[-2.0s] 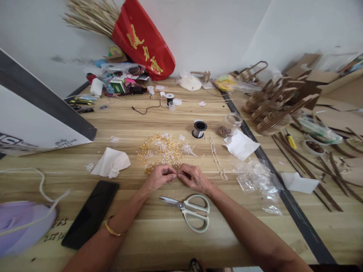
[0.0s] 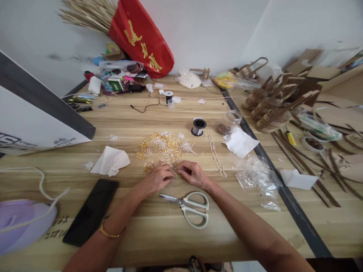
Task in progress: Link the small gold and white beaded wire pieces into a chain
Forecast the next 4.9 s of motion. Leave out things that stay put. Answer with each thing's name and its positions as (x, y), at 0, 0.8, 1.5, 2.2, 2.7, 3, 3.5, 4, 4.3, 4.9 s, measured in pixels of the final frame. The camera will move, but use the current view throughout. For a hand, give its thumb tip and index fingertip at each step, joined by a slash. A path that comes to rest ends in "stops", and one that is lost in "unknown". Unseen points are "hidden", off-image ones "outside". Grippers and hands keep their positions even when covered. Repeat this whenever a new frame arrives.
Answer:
left hand: (173, 179)/(175, 181) (175, 173)/(174, 174) stops

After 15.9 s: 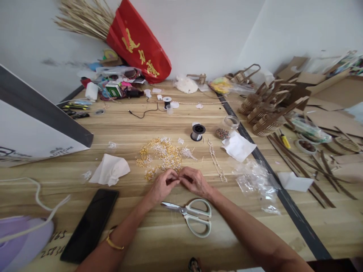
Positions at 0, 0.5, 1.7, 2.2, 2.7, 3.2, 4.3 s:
short gold and white beaded chain: (179, 180) (180, 178) (173, 187) (170, 188) (168, 190) (168, 190) (165, 193)
left hand: (179, 181)/(178, 179) (178, 184)/(180, 186) (171, 189)/(171, 191) (164, 193)/(164, 196) (174, 182)/(173, 183) (172, 182)/(171, 188) (175, 168)/(176, 168)
right hand: (179, 179)/(178, 180) (185, 169)/(185, 172) (178, 185)/(177, 187) (178, 185)/(180, 188) (178, 184)/(177, 185) (178, 184)/(178, 185) (180, 181)/(178, 183)

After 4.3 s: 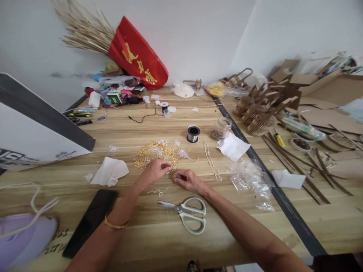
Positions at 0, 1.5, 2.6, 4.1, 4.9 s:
short gold and white beaded chain: (161, 191) (160, 191) (161, 188) (168, 185) (176, 183)
left hand: (171, 168)/(172, 168) (191, 169)/(194, 168) (170, 176)/(172, 174) (166, 184)/(166, 188) (180, 184)/(179, 183)
right hand: (175, 180)/(174, 182) (172, 186)/(170, 187) (173, 179)/(174, 181) (172, 184)/(172, 185) (179, 173)/(180, 174)

